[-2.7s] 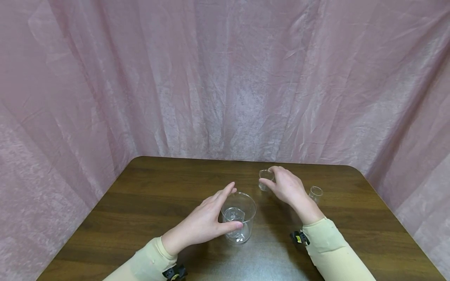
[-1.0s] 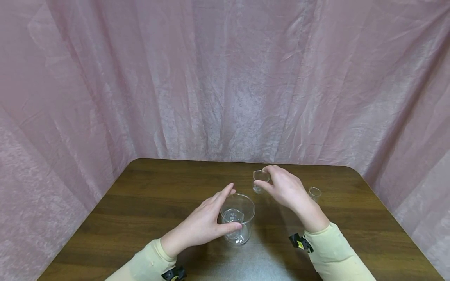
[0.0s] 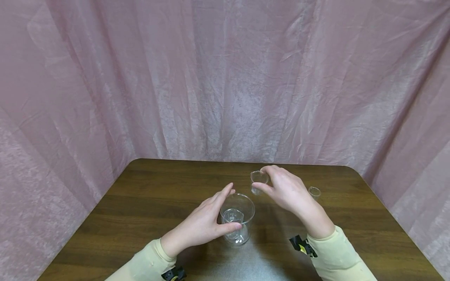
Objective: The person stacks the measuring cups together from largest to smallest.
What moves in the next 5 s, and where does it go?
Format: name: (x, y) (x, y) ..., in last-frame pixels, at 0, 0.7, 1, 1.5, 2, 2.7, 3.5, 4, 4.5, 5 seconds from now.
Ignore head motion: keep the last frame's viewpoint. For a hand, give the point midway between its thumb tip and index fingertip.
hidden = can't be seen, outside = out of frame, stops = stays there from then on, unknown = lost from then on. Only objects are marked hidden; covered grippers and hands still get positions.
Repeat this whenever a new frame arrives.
small clear glass measuring cup: (259, 183) (258, 184) (257, 185) (254, 188) (251, 191) (244, 198) (239, 203) (238, 206) (237, 208) (236, 211)
right hand: (255, 178) (255, 179) (253, 180) (251, 184) (247, 188) (239, 196) (235, 201) (233, 204) (231, 206) (231, 208)

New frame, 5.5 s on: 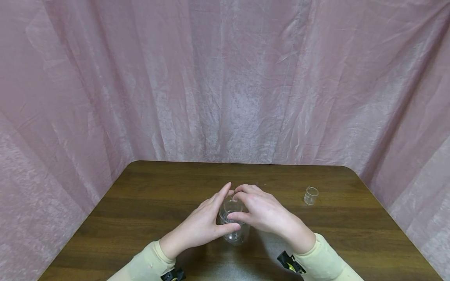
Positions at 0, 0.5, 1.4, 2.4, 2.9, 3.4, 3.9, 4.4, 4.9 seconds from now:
small clear glass measuring cup: (234, 212) (234, 213) (234, 217) (233, 218) (233, 219) stops
right hand: (229, 209) (230, 210) (231, 215) stops

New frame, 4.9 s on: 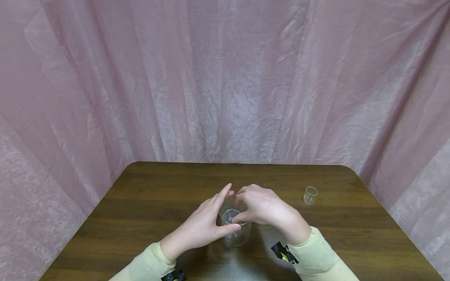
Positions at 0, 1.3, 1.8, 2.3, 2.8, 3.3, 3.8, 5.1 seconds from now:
right hand: (234, 216) (246, 200) (256, 197) (263, 194) (271, 190) (280, 189) (289, 189) (303, 187)

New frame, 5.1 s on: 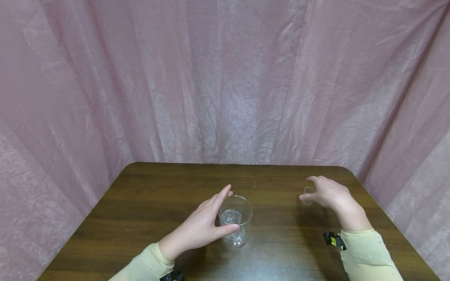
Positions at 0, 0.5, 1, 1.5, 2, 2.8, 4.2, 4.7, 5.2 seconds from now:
right hand: (302, 188) (304, 189) (303, 193) (304, 195) (304, 196) (302, 194) (304, 198) stops

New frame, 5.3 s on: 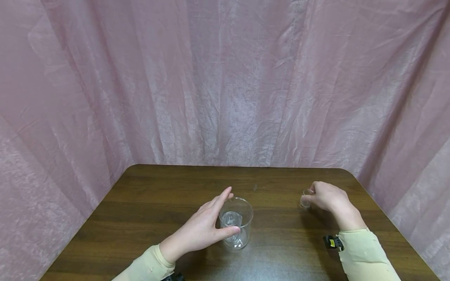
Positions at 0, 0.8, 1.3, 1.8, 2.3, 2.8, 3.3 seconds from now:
smallest clear glass measuring cup: (306, 199) (299, 195) (293, 194) (288, 194) (282, 194) (275, 190) (267, 188)
right hand: (305, 199) (297, 195) (290, 193) (285, 193) (279, 192) (271, 190) (264, 186)

